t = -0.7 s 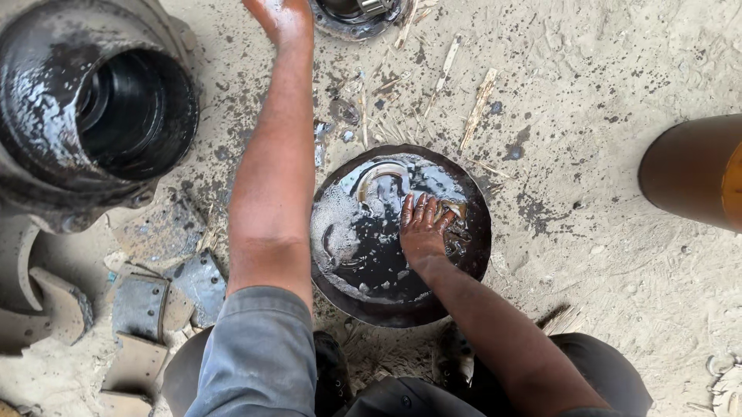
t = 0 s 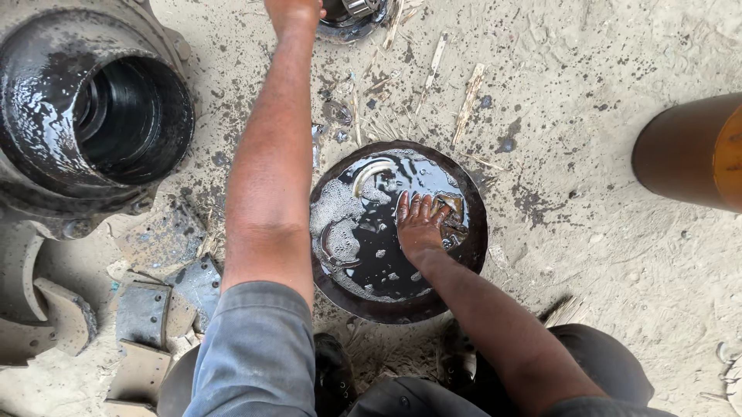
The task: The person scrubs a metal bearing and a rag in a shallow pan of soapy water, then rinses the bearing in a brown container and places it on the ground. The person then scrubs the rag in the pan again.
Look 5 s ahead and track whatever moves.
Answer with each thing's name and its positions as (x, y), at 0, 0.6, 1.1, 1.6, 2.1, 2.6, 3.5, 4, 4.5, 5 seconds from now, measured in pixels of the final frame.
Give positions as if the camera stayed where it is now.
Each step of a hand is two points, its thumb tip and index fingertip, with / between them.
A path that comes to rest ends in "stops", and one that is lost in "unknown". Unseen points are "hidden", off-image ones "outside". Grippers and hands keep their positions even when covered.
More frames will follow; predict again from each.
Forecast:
metal bearing ring: (378, 184) (378, 184) (373, 178) (372, 194) (372, 187) (336, 222) (351, 221) (340, 221) (356, 222) (349, 228)
wet brown rag: (449, 220) (449, 220) (403, 237) (412, 239) (437, 200) (413, 214) (414, 196) (414, 244) (432, 210) (438, 216)
left hand: outside (367, 193)/(363, 167) (344, 162)/(342, 150) (386, 200)/(383, 184) (384, 203)/(383, 197) (326, 186)/(331, 188) (319, 200)/(320, 199) (306, 192)/(312, 196) (329, 201)/(334, 200) (336, 196)/(340, 201)
right hand: (417, 229)/(406, 194) (414, 218)/(411, 184) (417, 251)/(411, 220) (419, 232)/(420, 223) (480, 197)/(478, 184) (421, 193)/(431, 182) (395, 221)/(391, 194) (410, 223)/(399, 202) (390, 227)/(389, 192) (399, 236)/(404, 196)

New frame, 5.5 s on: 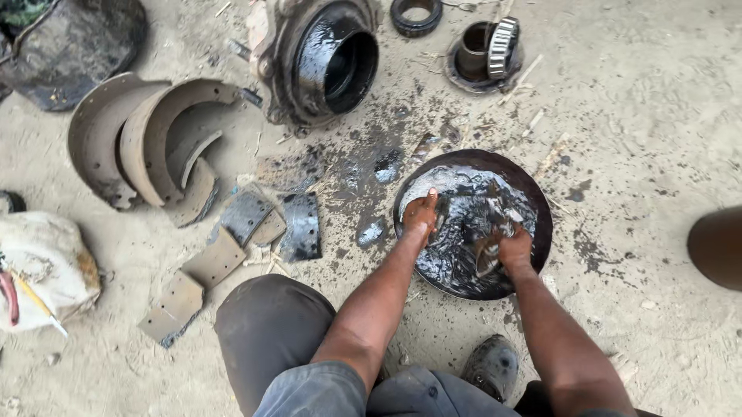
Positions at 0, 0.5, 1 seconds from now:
metal bearing ring: (437, 217) (467, 219) (472, 183)
wet brown rag: (493, 241) (486, 196) (497, 172)
left hand: (434, 190)/(435, 209) (473, 197)/(477, 203) (471, 166)/(473, 180)
right hand: (481, 229)/(508, 209) (486, 194)/(493, 182) (484, 191)/(517, 167)

